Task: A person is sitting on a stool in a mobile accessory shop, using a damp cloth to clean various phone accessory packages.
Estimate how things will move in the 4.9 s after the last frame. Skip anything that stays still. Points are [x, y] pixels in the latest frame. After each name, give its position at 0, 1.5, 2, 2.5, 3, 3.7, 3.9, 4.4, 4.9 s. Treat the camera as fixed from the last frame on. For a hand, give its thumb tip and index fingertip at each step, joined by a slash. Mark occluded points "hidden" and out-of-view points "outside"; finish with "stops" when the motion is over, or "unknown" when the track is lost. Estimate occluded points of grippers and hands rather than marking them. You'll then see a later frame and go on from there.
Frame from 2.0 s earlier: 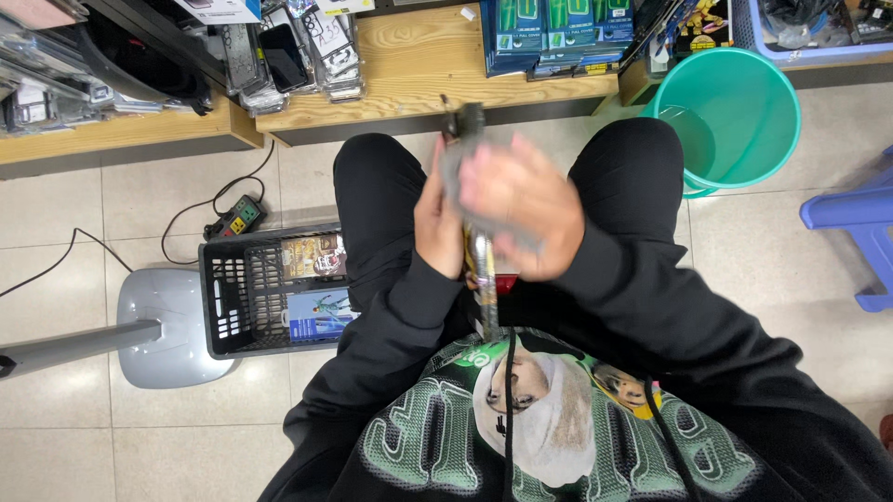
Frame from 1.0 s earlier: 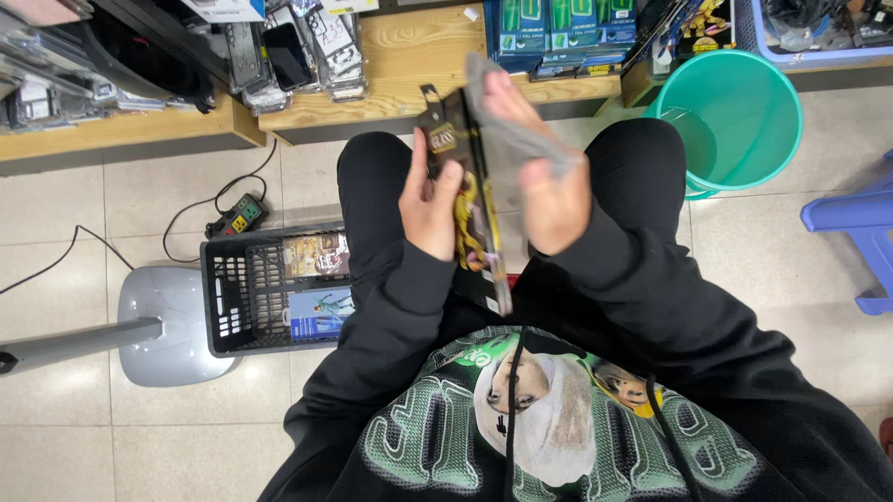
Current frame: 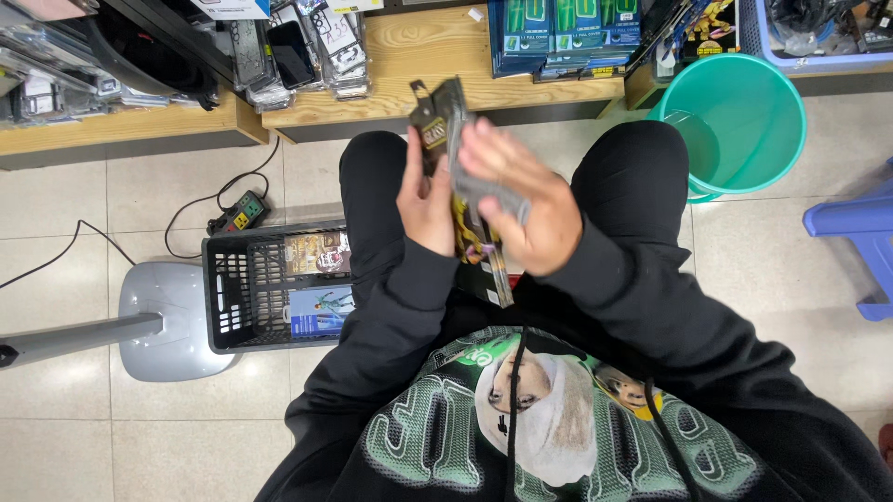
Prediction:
gray cleaning cloth: [477, 160] [497, 121] [458, 210] [451, 266] [513, 125] [453, 243] [459, 241] [522, 200] [531, 174]
black and gold elephant screen protector box: [463, 202] [470, 212] [453, 165] [399, 150] [460, 198] [414, 132] [363, 133] [385, 166] [384, 202]
left hand: [449, 156]/[410, 127] [436, 185]/[480, 177] [398, 172]/[465, 141] [332, 143]/[416, 97] [424, 185]/[481, 175] [351, 130]/[428, 83] [281, 129]/[341, 57] [372, 195]/[386, 116] [399, 248]/[360, 139]
right hand: [481, 206]/[460, 155] [486, 202]/[472, 118] [433, 284]/[409, 216] [443, 331]/[411, 288] [493, 219]/[478, 128] [440, 319]/[409, 264] [470, 300]/[439, 248] [541, 211]/[518, 143] [545, 182]/[509, 119]

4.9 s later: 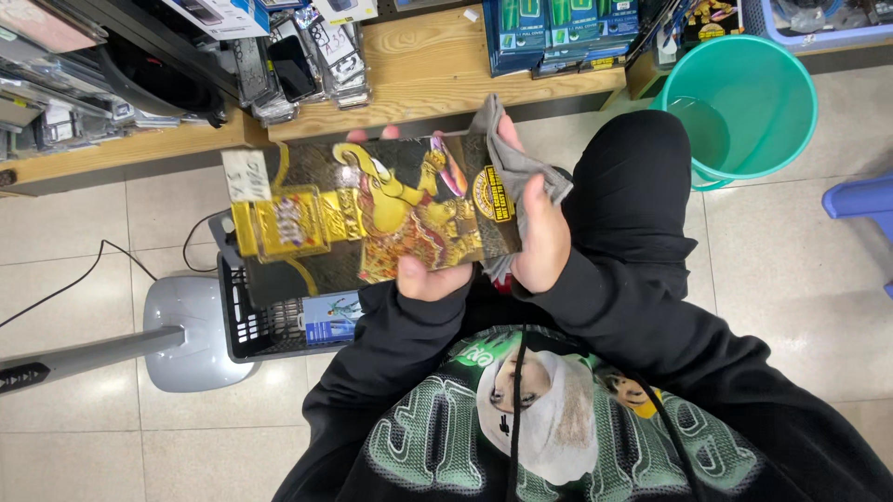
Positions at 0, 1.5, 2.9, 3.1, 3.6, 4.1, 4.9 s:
gray cleaning cloth: [519, 174] [460, 245] [510, 218] [532, 220] [465, 239] [470, 239] [483, 125]
black and gold elephant screen protector box: [377, 209] [410, 149] [413, 186] [404, 178] [427, 165] [409, 166] [483, 224]
left hand: [392, 254]/[352, 150] [354, 164]/[437, 118] [353, 194]/[373, 145] [358, 180]/[387, 132] [392, 158]/[441, 139] [411, 153]/[352, 126] [452, 196]/[472, 180]
right hand: [532, 182]/[496, 122] [439, 319]/[406, 284] [507, 273]/[488, 231] [577, 223]/[564, 221] [468, 304]/[434, 250] [471, 295]/[447, 245] [453, 205]/[444, 112]

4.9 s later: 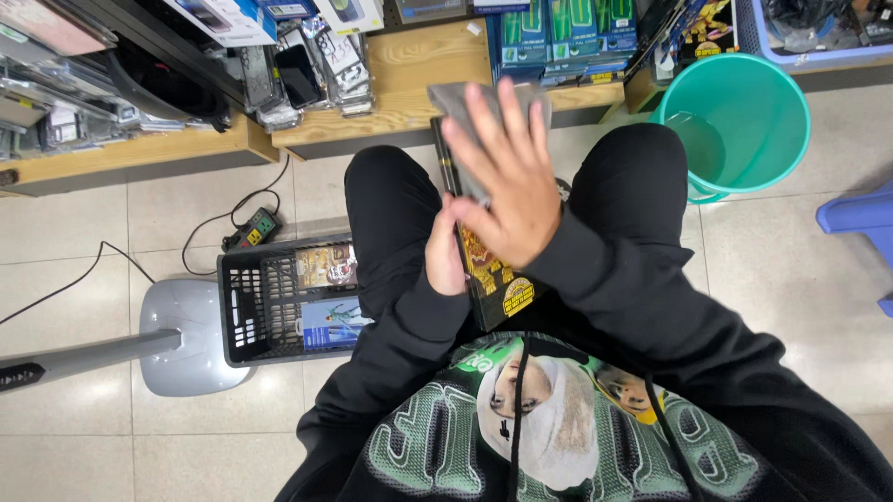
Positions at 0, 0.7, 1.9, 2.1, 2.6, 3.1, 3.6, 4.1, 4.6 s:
gray cleaning cloth: [486, 132] [478, 221] [554, 177] [537, 136] [501, 264] [522, 256] [493, 244] [515, 233] [488, 258]
black and gold elephant screen protector box: [483, 230] [394, 165] [428, 185] [474, 201] [396, 167] [394, 180] [402, 184] [411, 189] [464, 186]
left hand: [453, 202]/[473, 186] [327, 153]/[396, 104] [372, 139]/[404, 134] [421, 184]/[445, 195] [350, 160]/[348, 143] [361, 158]/[401, 158] [380, 180]/[417, 152] [374, 195]/[427, 157] [427, 195]/[478, 154]
right hand: [455, 211]/[447, 119] [516, 258]/[487, 223] [584, 150]/[556, 132] [530, 161]/[516, 89] [512, 294]/[478, 251] [543, 248]/[511, 238] [490, 282]/[481, 230] [520, 260]/[502, 221] [484, 337]/[452, 273]

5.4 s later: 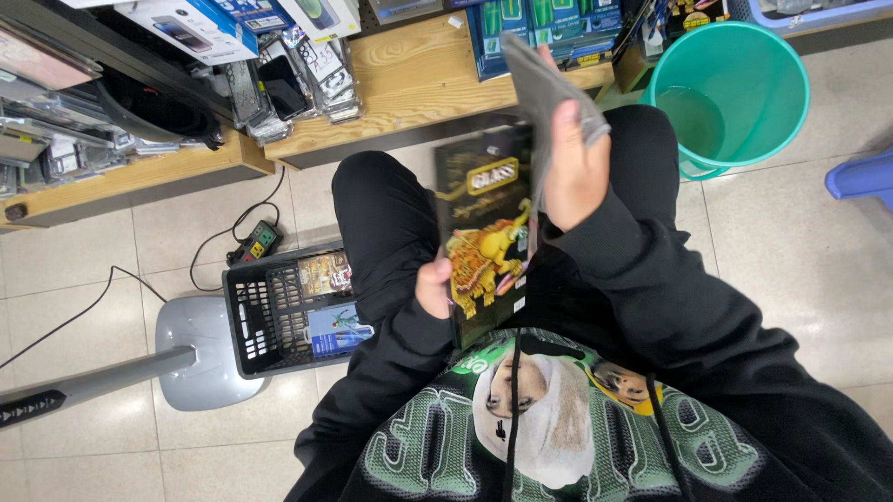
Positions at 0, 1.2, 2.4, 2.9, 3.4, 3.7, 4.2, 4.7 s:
gray cleaning cloth: [547, 98] [478, 154] [495, 127] [432, 267] [458, 167] [462, 158] [533, 119] [436, 210]
black and gold elephant screen protector box: [486, 240] [476, 259] [474, 247] [396, 165] [463, 260] [461, 244] [474, 231] [434, 163]
left hand: [453, 267]/[497, 217] [436, 241]/[487, 204] [418, 227]/[483, 196] [328, 162]/[411, 117] [402, 207]/[453, 183] [409, 209]/[461, 183] [425, 222]/[489, 195] [406, 179]/[433, 149]
right hand: [572, 106]/[529, 59] [473, 215]/[468, 139] [495, 155]/[488, 77] [431, 339]/[394, 292] [426, 243]/[409, 155] [432, 229]/[419, 145] [550, 108]/[514, 60] [424, 278]/[390, 213]

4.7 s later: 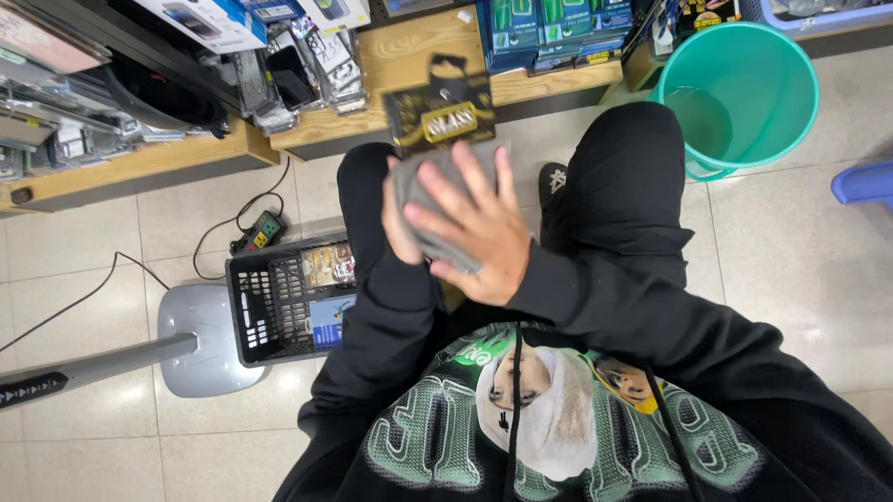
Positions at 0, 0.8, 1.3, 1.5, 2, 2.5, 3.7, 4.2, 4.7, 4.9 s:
gray cleaning cloth: [449, 206] [507, 230] [499, 141] [511, 115] [496, 220] [465, 189] [454, 232] [481, 291] [542, 178] [508, 158]
black and gold elephant screen protector box: [446, 160] [365, 161] [471, 201] [485, 214] [404, 163] [451, 204] [432, 186] [362, 164] [436, 224] [468, 244]
left hand: [419, 176]/[446, 147] [291, 147]/[386, 88] [465, 213]/[461, 143] [458, 235]/[483, 162] [347, 193]/[364, 120] [431, 168]/[421, 125] [422, 160]/[391, 129] [330, 124]/[377, 138] [373, 208]/[420, 178] [412, 191]/[442, 175]
right hand: [435, 274]/[404, 208] [529, 206]/[537, 217] [496, 185]/[494, 92] [500, 155]/[506, 70] [510, 190]/[530, 193] [478, 228]/[448, 162] [471, 283]/[434, 225] [516, 297]/[452, 283] [579, 181]/[562, 159] [525, 200]/[486, 139]

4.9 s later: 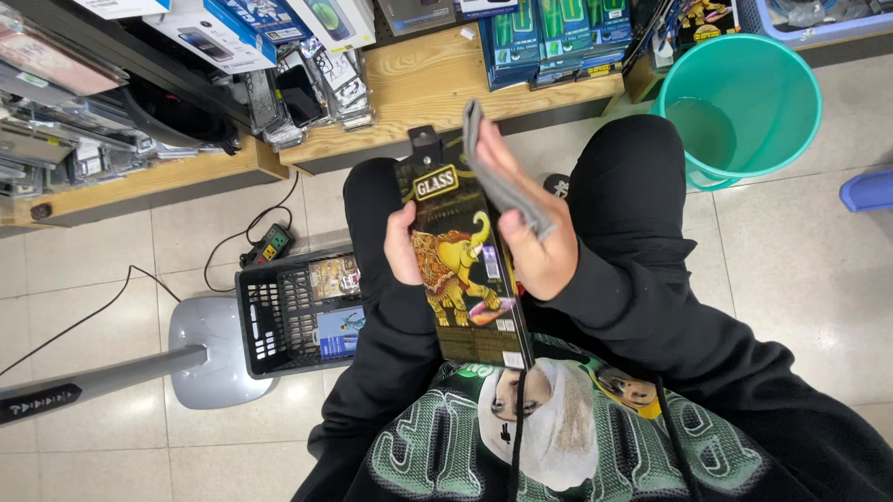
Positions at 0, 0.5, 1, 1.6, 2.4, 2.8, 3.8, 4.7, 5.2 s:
gray cleaning cloth: [500, 170] [494, 290] [491, 223] [527, 117] [545, 160] [550, 177] [547, 176] [538, 187] [536, 109]
black and gold elephant screen protector box: [463, 254] [357, 217] [152, 267] [322, 264] [350, 244] stops
glossy black phone-shaped panel: [299, 93] [299, 93] [299, 93] [299, 93] [299, 93] [298, 96] [305, 93] [316, 105] [323, 14]
left hand: [411, 202]/[440, 185] [305, 197]/[333, 178] [205, 271]/[193, 252] [339, 255]/[323, 294] [308, 93]/[260, 98] [311, 97]/[272, 101] [324, 92]/[281, 95] [311, 97]/[282, 95] [548, 98]/[537, 67]
right hand: [516, 211]/[478, 152] [522, 302]/[467, 269] [524, 176]/[483, 184] [560, 60]/[530, 85] [581, 113]/[554, 137] [588, 131]/[560, 153] [584, 126]/[564, 141] [576, 147]/[551, 160] [557, 78]/[555, 80]

